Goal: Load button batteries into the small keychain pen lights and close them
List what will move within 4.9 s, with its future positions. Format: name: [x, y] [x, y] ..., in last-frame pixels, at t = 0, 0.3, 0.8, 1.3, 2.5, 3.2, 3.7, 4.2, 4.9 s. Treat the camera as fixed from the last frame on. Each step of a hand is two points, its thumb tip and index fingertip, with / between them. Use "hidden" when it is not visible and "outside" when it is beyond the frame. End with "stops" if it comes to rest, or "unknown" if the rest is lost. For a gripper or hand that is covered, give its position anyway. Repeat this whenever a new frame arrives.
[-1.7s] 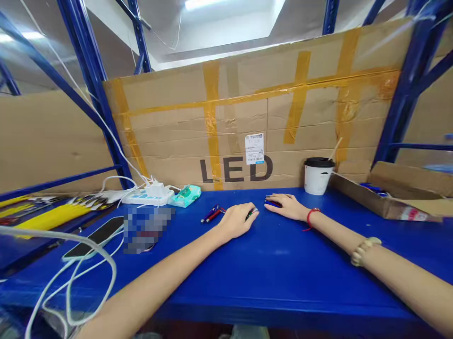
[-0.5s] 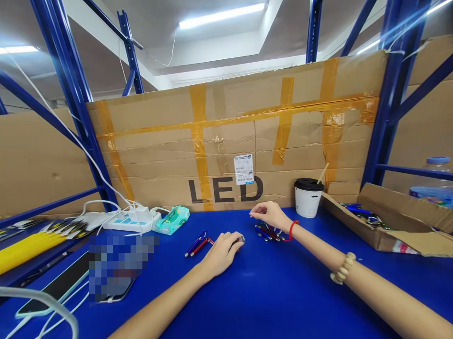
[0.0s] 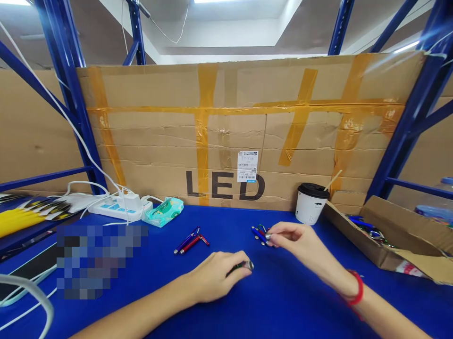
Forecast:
green keychain pen light: [239, 267] [242, 275] [246, 274] [251, 286] [236, 259] [239, 263] [242, 266] [243, 270] [245, 270]
small pen light end cap: [268, 236] [281, 227] [262, 274] [260, 287] [254, 280] stops
silver button battery: hidden hidden hidden hidden [261, 261] [261, 261] [259, 263] [248, 268] [249, 267]
left hand: [249, 268]/[251, 273] [253, 277]/[252, 283] [254, 277]/[255, 282] [254, 287]/[253, 298] [243, 261]/[242, 265] [245, 266]/[245, 266] [248, 267]/[249, 273] [249, 273]/[251, 281] [250, 273]/[251, 281]
right hand: [270, 234]/[268, 235] [280, 225]/[278, 229] [259, 273]/[264, 285] [255, 282]/[261, 289] [260, 251]/[258, 251] [259, 273]/[253, 260] [261, 265]/[261, 265] [249, 270]/[249, 275] [249, 267]/[250, 271]

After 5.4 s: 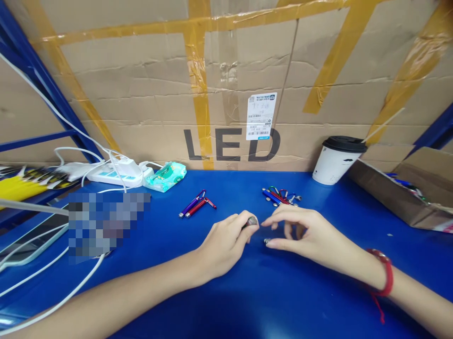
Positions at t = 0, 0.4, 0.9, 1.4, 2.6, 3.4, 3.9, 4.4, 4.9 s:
green keychain pen light: [249, 222] [247, 221] [250, 228] [258, 227] [264, 246] [263, 240] [227, 210] [202, 205] [202, 205]
blue keychain pen light: [272, 198] [272, 198] [272, 198] [272, 198] [272, 198] [272, 198] [272, 198] [272, 197] [248, 219]
small pen light end cap: [266, 242] [269, 232] [273, 226] [270, 225] [276, 248] [273, 242] hidden hidden hidden
left hand: [254, 223]/[257, 232] [255, 223]/[256, 224] [259, 228]/[260, 226] [260, 230]/[264, 229] [265, 252]/[269, 249] [264, 243]/[268, 244] [223, 212]/[224, 211] [256, 231]/[256, 224] [255, 220]/[256, 220]
right hand: [267, 243]/[261, 229] [268, 234]/[266, 233] [275, 225]/[273, 226] [274, 224]/[271, 225] [276, 245]/[283, 261] [272, 252]/[274, 261] [286, 207]/[285, 205] [284, 205]/[280, 203] [265, 231]/[259, 225]

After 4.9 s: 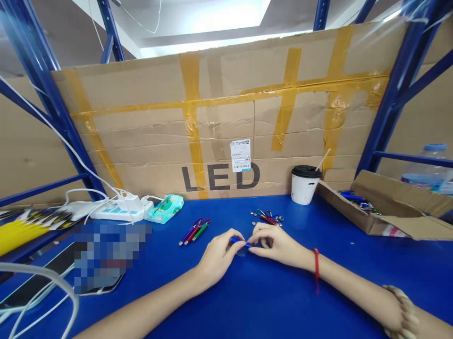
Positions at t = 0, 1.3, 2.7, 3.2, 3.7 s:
blue keychain pen light: [239, 242] [231, 236] [229, 232] stops
left hand: [243, 241]/[245, 241] [239, 240]/[234, 242] [232, 234]/[231, 233] [234, 235]/[231, 232] [236, 236]/[236, 232]
right hand: [251, 249]/[248, 246] [237, 237]/[238, 238] [230, 236]/[231, 234] [234, 230]/[233, 230] [236, 229]/[231, 224]

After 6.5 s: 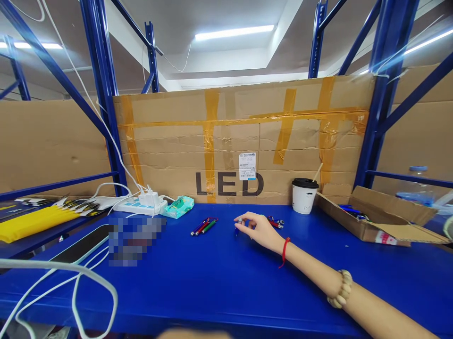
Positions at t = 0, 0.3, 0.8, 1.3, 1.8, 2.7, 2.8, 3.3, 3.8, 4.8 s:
blue keychain pen light: [242, 223] [239, 207] [238, 219] [235, 219] [233, 228] [231, 226] [231, 226] [229, 224] [227, 221] [229, 224]
silver button battery: hidden hidden hidden hidden [254, 223] [232, 225] [233, 225] hidden hidden hidden
left hand: [246, 299]/[250, 285] [246, 213]/[242, 207] [242, 220]/[242, 229] [236, 221]/[240, 224] [240, 229]/[234, 232] [235, 230]/[235, 237] [235, 229]/[238, 237] [239, 224]/[228, 229] [237, 220]/[227, 228] [240, 223]/[228, 229]
right hand: [237, 223]/[235, 222] [248, 207]/[243, 209] [250, 214]/[248, 216] [256, 224]/[254, 225] [256, 224]/[253, 223] [235, 226]/[232, 227] [234, 226]/[232, 228] [245, 212]/[242, 211] [263, 214]/[261, 210] [251, 225]/[252, 226]

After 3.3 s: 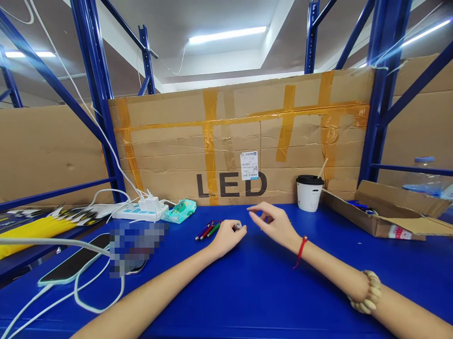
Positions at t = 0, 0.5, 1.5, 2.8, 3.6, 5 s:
left hand: [246, 227]/[235, 232] [244, 222]/[234, 231] [247, 225]/[235, 232] [240, 217]/[235, 226] [240, 214]/[242, 225] [246, 217]/[246, 228]
right hand: [252, 213]/[248, 212] [270, 214]/[267, 210] [258, 226]/[259, 228] [244, 224]/[240, 222] [243, 231]/[241, 234] [242, 224]/[241, 224]

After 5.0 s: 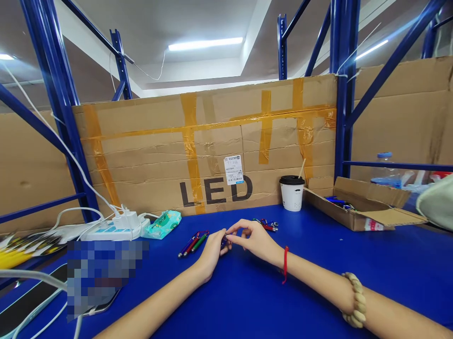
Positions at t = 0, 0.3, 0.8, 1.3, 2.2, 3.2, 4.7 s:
blue keychain pen light: [224, 241] [217, 241] [218, 241] [220, 241] [217, 239] [216, 237] [223, 238]
left hand: [230, 227]/[232, 239] [221, 225]/[222, 237] [222, 227]/[224, 239] [222, 228]/[225, 240] [218, 225]/[222, 236] [217, 230]/[219, 239] [224, 225]/[227, 233]
right hand: [226, 236]/[226, 235] [230, 226]/[228, 229] [229, 235]/[226, 232] [234, 233]/[228, 229] [249, 210]/[246, 214] [265, 216]/[263, 218] [257, 217]/[252, 211]

